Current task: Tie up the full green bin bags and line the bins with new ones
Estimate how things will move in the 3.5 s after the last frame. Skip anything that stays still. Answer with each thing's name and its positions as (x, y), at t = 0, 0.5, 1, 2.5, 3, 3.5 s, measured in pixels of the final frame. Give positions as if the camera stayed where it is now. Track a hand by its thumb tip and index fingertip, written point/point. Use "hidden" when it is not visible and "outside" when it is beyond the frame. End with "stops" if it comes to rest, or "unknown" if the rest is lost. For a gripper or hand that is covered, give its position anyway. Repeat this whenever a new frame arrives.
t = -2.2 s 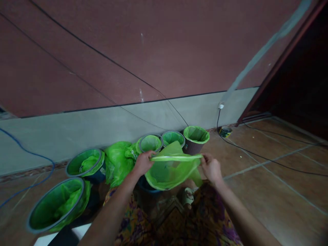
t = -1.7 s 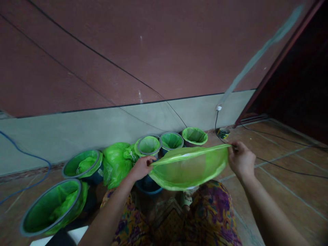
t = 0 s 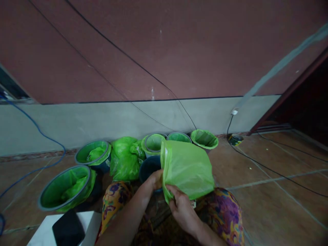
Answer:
empty green bin bag: (187, 169) (179, 174) (191, 171) (121, 227) (124, 228) (128, 197)
right hand: (174, 203)/(163, 187) (166, 210)/(158, 205) unknown

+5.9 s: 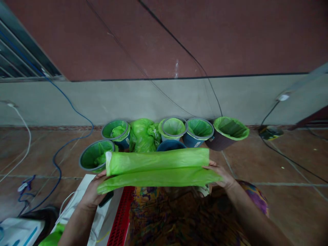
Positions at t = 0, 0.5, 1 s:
empty green bin bag: (158, 169) (154, 169) (170, 156)
left hand: (114, 175)/(112, 173) (113, 157)/(113, 162) (165, 152)/(171, 148)
right hand: (200, 168)/(197, 165) (197, 169)/(193, 172) (186, 163)/(181, 160)

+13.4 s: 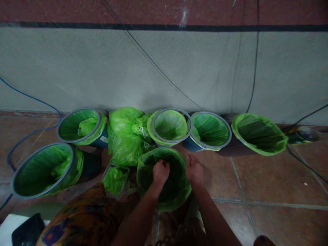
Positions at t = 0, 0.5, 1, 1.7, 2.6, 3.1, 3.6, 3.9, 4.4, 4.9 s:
left hand: (167, 163)/(166, 165) (166, 153)/(166, 156) (161, 156)/(162, 159) (151, 161)/(155, 162) (151, 158)/(146, 149) (155, 151)/(157, 151) (155, 150)/(156, 149) (163, 153)/(165, 150) (156, 156)/(149, 145) (157, 150)/(159, 150)
right hand: (188, 158)/(188, 155) (175, 152)/(173, 150) (174, 153)/(174, 147) (171, 153)/(169, 149) (185, 161)/(185, 157) (176, 153)/(174, 152) (178, 155)/(174, 153) (172, 152)/(170, 150) unknown

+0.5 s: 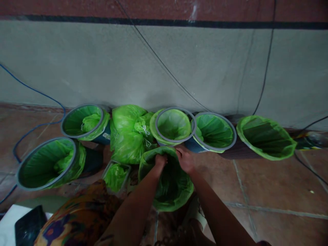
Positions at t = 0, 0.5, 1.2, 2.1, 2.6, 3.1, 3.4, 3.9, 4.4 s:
left hand: (167, 153)/(168, 156) (163, 155)/(164, 159) (153, 160)/(156, 161) (152, 156)/(148, 148) (157, 149)/(159, 150) (157, 149)/(158, 148) (165, 153)/(167, 149) (158, 155)/(151, 144) (159, 149)/(161, 149)
right hand: (177, 152)/(175, 150) (176, 153)/(177, 147) (173, 153)/(171, 149) (187, 161)/(187, 157) (179, 153)/(176, 152) (181, 155)/(176, 153) (174, 152)/(172, 149) unknown

